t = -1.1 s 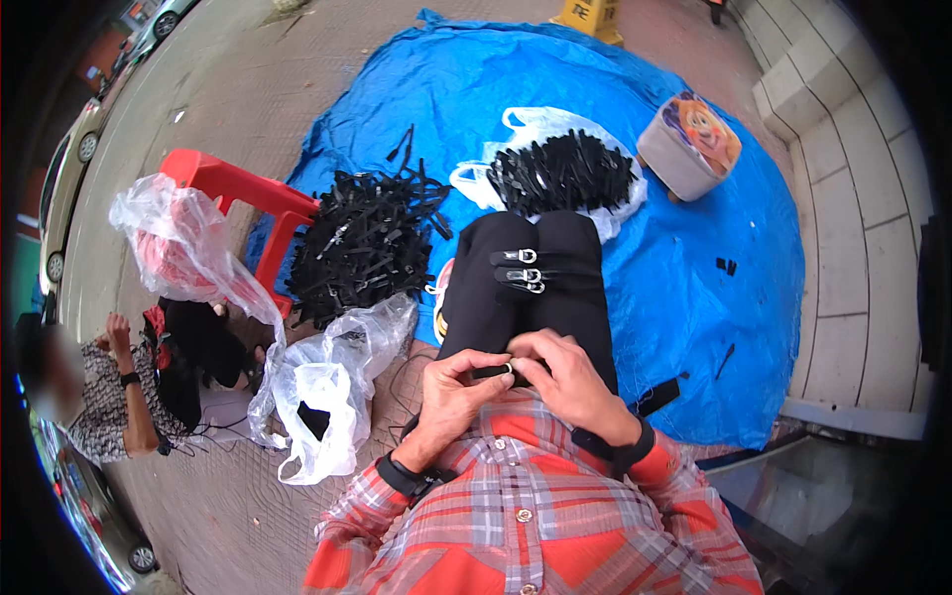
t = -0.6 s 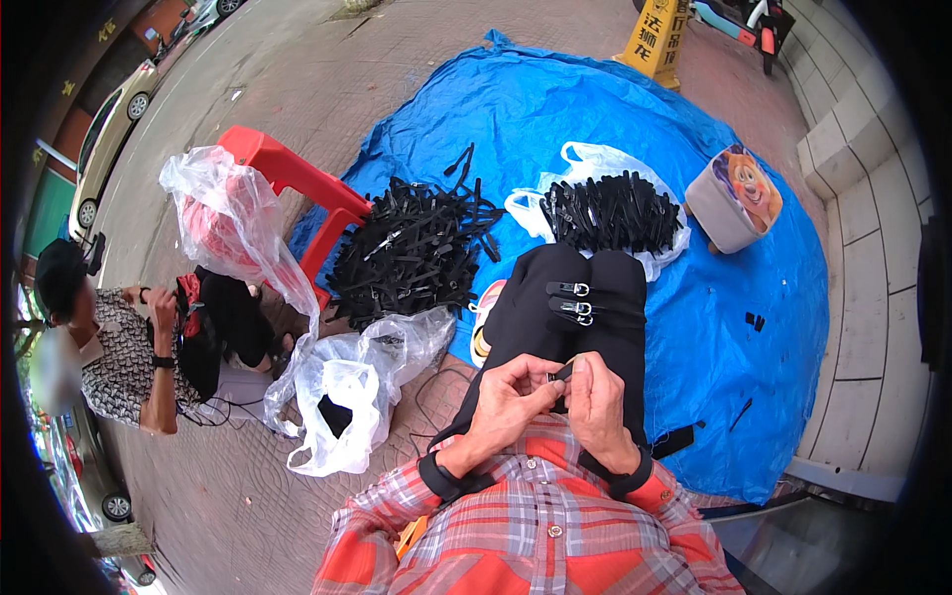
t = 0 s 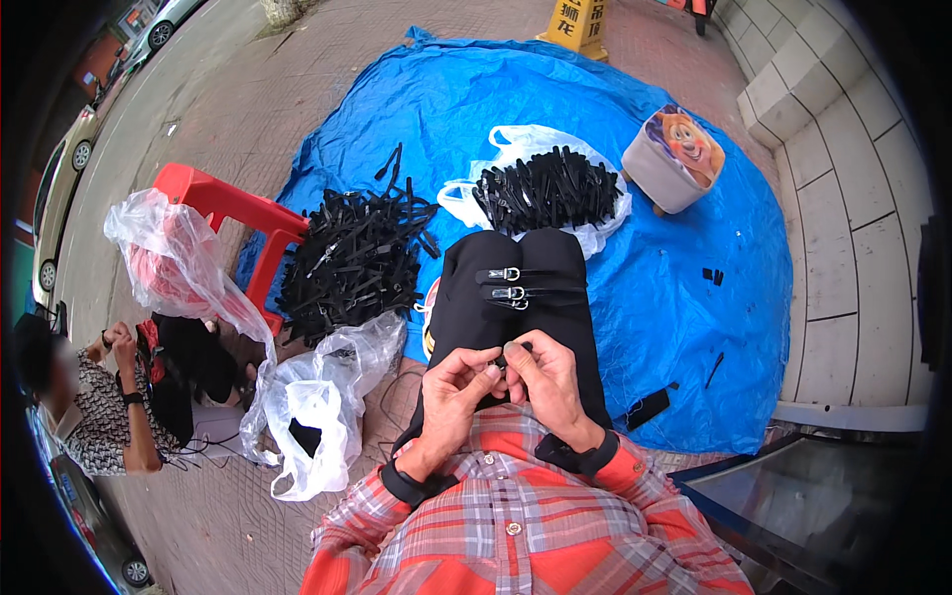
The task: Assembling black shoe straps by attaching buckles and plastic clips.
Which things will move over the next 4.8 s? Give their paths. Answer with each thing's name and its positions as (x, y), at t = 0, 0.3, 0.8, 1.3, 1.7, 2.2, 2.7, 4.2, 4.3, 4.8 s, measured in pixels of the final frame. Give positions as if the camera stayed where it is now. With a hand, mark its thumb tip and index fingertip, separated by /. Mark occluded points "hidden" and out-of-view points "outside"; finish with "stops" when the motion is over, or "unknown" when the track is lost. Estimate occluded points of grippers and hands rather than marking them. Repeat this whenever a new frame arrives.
black strap with silver buckle: (501, 361) (502, 366) (499, 371) (483, 371) (483, 383) (490, 391) (481, 381) (483, 397) (481, 397) (495, 387)
left hand: (495, 369)/(498, 352) (492, 368)/(498, 359) (494, 374)/(495, 367) (487, 368)/(494, 353) (478, 386)/(486, 367) (495, 404)/(499, 380) (494, 392)/(488, 380) (498, 406)/(506, 392) (489, 400)/(496, 390) (495, 390)/(498, 375)
right hand: (510, 346)/(505, 359) (509, 350)/(505, 362) (502, 356)/(498, 369) (490, 388)/(496, 369) (507, 385)/(507, 371) (507, 390)/(503, 391) (499, 383)/(484, 369) (499, 395)/(509, 406) (500, 404)/(503, 410) (506, 396)/(509, 388)

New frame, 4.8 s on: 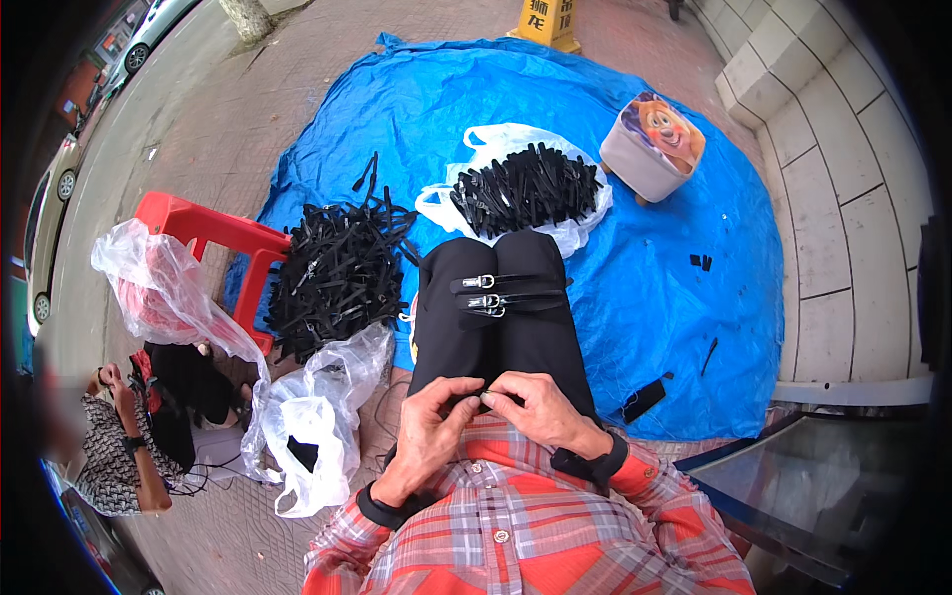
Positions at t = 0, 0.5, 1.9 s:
black strap with silver buckle: (476, 397) (473, 379) (483, 353)
small bunch of buckled black straps: (492, 296) (494, 297) (494, 323)
left hand: (475, 401)/(478, 385) (463, 373)/(469, 366) (469, 344)/(473, 336)
right hand: (488, 405)/(491, 397) (527, 320)/(517, 299) (501, 347)/(487, 345)

